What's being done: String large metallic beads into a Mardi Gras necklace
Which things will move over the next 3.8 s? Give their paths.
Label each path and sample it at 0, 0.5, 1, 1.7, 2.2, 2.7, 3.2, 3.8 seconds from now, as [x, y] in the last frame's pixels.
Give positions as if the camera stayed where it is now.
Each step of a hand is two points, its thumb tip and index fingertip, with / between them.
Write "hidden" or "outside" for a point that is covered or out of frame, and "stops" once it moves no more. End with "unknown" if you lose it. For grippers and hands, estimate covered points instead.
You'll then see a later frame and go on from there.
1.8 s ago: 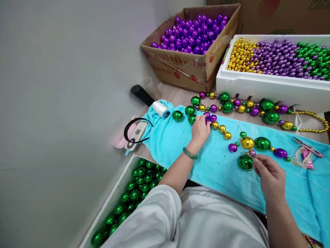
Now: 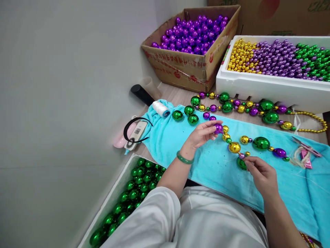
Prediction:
beaded necklace strand: [244, 143] [244, 143] [238, 144] [253, 140] [249, 134] [248, 137] [244, 143] [240, 145]
long beading needle: [230, 142] [232, 144] [222, 138] [238, 129] [242, 122] [238, 130] [234, 137] [226, 140]
large purple bead: [218, 129] [223, 133] [221, 140] [231, 153] [237, 146] [245, 145] [235, 163] [234, 170]
small gold bead: hidden hidden hidden hidden hidden hidden [219, 118] [213, 121]
left hand: [218, 128]/[222, 123] [221, 134]/[224, 126] [221, 130]/[222, 132] [245, 103]/[247, 109] [246, 65]/[247, 67] [255, 67]/[256, 64] [218, 117]/[220, 115] [212, 121]/[213, 116]
right hand: [245, 162]/[243, 161] [244, 162]/[242, 162] [237, 164]/[235, 157] [235, 143]/[234, 145] [247, 140]/[240, 142] [251, 149]/[247, 149] [241, 156]/[238, 153] [238, 160]/[236, 158]

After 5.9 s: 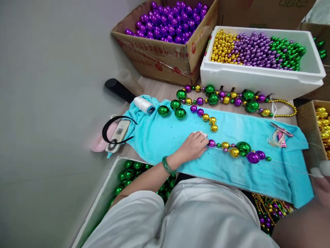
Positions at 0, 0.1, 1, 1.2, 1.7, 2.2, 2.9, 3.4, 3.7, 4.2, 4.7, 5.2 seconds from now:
beaded necklace strand: [235, 149] [234, 149] [229, 127] [229, 127] [228, 127] [229, 128] [229, 128] [229, 127] [229, 127] [231, 127] [234, 131] [229, 133]
long beading needle: hidden hidden [240, 146] [218, 141] [214, 136] [215, 136] [215, 136] [217, 136] [220, 137] [224, 140] [227, 133] [230, 124]
small gold bead: hidden hidden [247, 149] [225, 147] [224, 146] [223, 145] [224, 146] [225, 144] [226, 143] [227, 143] hidden hidden
large green bead: [180, 113] [180, 113] [181, 115] [184, 114] [190, 115] [195, 117] [195, 117] [204, 124] [207, 126] [219, 136] [221, 141] [226, 142]
left hand: [207, 147]/[207, 143] [204, 148]/[206, 143] [187, 118]/[180, 110] [189, 119]/[185, 108] [184, 112]/[197, 113] [188, 113]/[201, 115] [188, 114]/[200, 116] [201, 123]/[200, 117] [207, 130]/[206, 118] [220, 142]/[219, 126] [227, 129]/[232, 132] [240, 116]/[243, 121]

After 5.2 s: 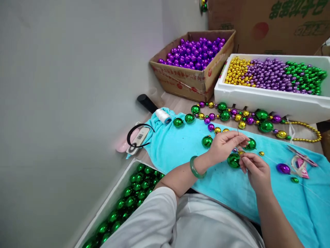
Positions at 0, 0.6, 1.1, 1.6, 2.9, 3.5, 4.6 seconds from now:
long beading needle: [239, 143] [246, 144] [261, 147] [266, 138] [234, 145] [248, 143] [241, 143]
large green bead: [234, 161] [243, 168] [249, 165] [247, 167] [241, 174] [245, 172] [249, 176]
small lilac bead: hidden hidden hidden hidden [223, 124] [253, 156] [251, 159]
large gold bead: hidden hidden hidden hidden hidden [227, 132] [229, 124]
left hand: [247, 137]/[251, 142] [244, 86]/[246, 87] unknown
right hand: [243, 158]/[240, 156] [256, 161]/[250, 159] [266, 158]/[262, 157] [264, 159]/[263, 156] [246, 165]/[244, 163] [255, 162]/[253, 161] [254, 164]/[251, 164]

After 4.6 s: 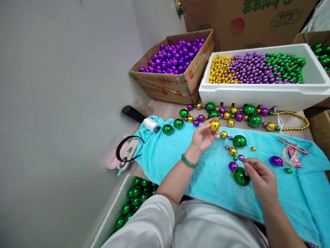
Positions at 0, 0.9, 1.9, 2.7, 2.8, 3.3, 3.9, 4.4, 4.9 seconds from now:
long beading needle: [230, 143] [233, 146] [249, 137] [254, 134] [257, 135] [237, 145] [231, 145] [237, 152] [240, 144]
large green bead: [241, 176] [240, 174] [261, 154] [265, 156] [268, 158] [251, 181] [245, 184] [239, 181] [242, 178]
small lilac bead: [241, 158] [241, 157] [255, 152] [261, 151] [263, 153] [247, 163] [243, 162] [243, 162] [249, 161]
large gold bead: [214, 126] [222, 133] [249, 146] [257, 145] [260, 145] [242, 154] [237, 155] [238, 155] [245, 153]
small green bead: hidden hidden hidden [285, 59] [277, 73] [226, 127] [216, 129] [233, 150] [241, 146]
left hand: [210, 125]/[217, 119] [222, 136]/[223, 127] [275, 60]/[275, 63] [290, 56]/[287, 55] [282, 65]/[279, 68] [225, 122]/[228, 122] [215, 125]/[216, 124] [234, 144]/[231, 141] [211, 126]/[214, 126]
right hand: [244, 164]/[242, 163] [244, 162]/[243, 162] [259, 155]/[252, 157] [263, 156]/[259, 155] [265, 158]/[262, 156] [251, 170]/[249, 168] [246, 170]/[245, 169] [245, 168]/[245, 167] [250, 166]/[250, 165]

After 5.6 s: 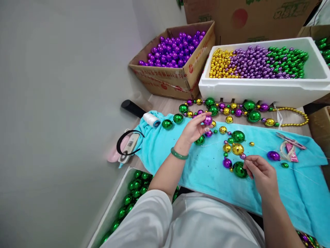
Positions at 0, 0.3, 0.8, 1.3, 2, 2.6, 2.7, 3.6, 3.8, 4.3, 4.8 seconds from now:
beaded necklace strand: [227, 148] [227, 149] [227, 149] [227, 149] [230, 151] [241, 164] [239, 165] [219, 151] [218, 160] [205, 158] [204, 157]
long beading needle: [233, 140] [231, 139] [230, 139] [232, 140] [242, 148] [285, 148] [285, 146] [275, 153] [263, 154] [257, 159] [247, 160]
large green bead: [240, 169] [240, 169] [240, 170] [241, 168] [240, 158] stops
small lilac bead: [243, 156] [242, 156] [242, 156] [242, 155] hidden hidden hidden [196, 154] stops
large gold bead: [238, 149] [237, 149] [237, 149] [237, 147] [245, 155] [253, 163] [253, 163] [253, 163] [222, 164] hidden hidden
small green bead: [234, 142] [233, 143] [233, 143] [233, 140] [241, 148] hidden hidden [221, 169] stops
large purple bead: [207, 120] [210, 120] [213, 121] [224, 128] [244, 141] [271, 160] [270, 163] [257, 158] [247, 161] [236, 165] [234, 162]
left hand: [206, 117]/[210, 114] [208, 119]/[212, 113] [208, 116]/[217, 120] [222, 128]/[225, 121] [240, 134]/[245, 135] [297, 146]/[299, 151] [298, 148]/[303, 152] [208, 157]/[211, 150] [223, 166]/[221, 150] [242, 166]/[245, 161] [239, 163]/[241, 158]
right hand: [247, 161]/[245, 161] [246, 161]/[245, 161] [246, 162]/[244, 162] [245, 159]/[243, 158] [251, 161]/[249, 153] [269, 154]/[270, 151] [271, 155]/[272, 152] [275, 149]/[276, 152] [264, 152]/[266, 153] [261, 154]/[259, 152] [248, 156]/[247, 154]

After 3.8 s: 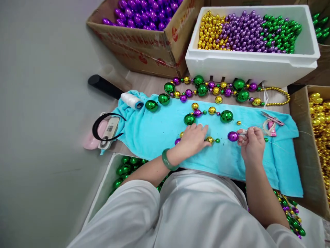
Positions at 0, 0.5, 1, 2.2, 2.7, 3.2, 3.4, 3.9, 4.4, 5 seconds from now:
beaded necklace strand: [206, 139] [193, 139] [192, 138] [211, 131] [206, 131] [206, 130] [206, 129] [206, 130] [205, 131] [205, 133]
long beading needle: [247, 131] [242, 135] [232, 137] hidden [247, 114] [236, 105] [236, 106] [234, 115] [216, 115] [214, 121]
large gold bead: [209, 141] hidden hidden [202, 141] stops
large purple bead: [233, 136] [223, 142] [221, 139] [215, 149] stops
small gold bead: hidden hidden hidden hidden hidden hidden hidden [219, 51] [202, 90] [202, 99]
left hand: [211, 145]/[209, 130] [228, 143]/[231, 139] [226, 141]/[227, 136] [174, 138]/[184, 131] [189, 97]/[189, 95] [213, 50]/[213, 49] [217, 55]/[217, 53] [223, 41]/[222, 43] [200, 89]/[202, 87] [203, 102]/[205, 97]
right hand: [249, 128]/[250, 130] [246, 130]/[244, 129] [234, 133]/[233, 132] unknown

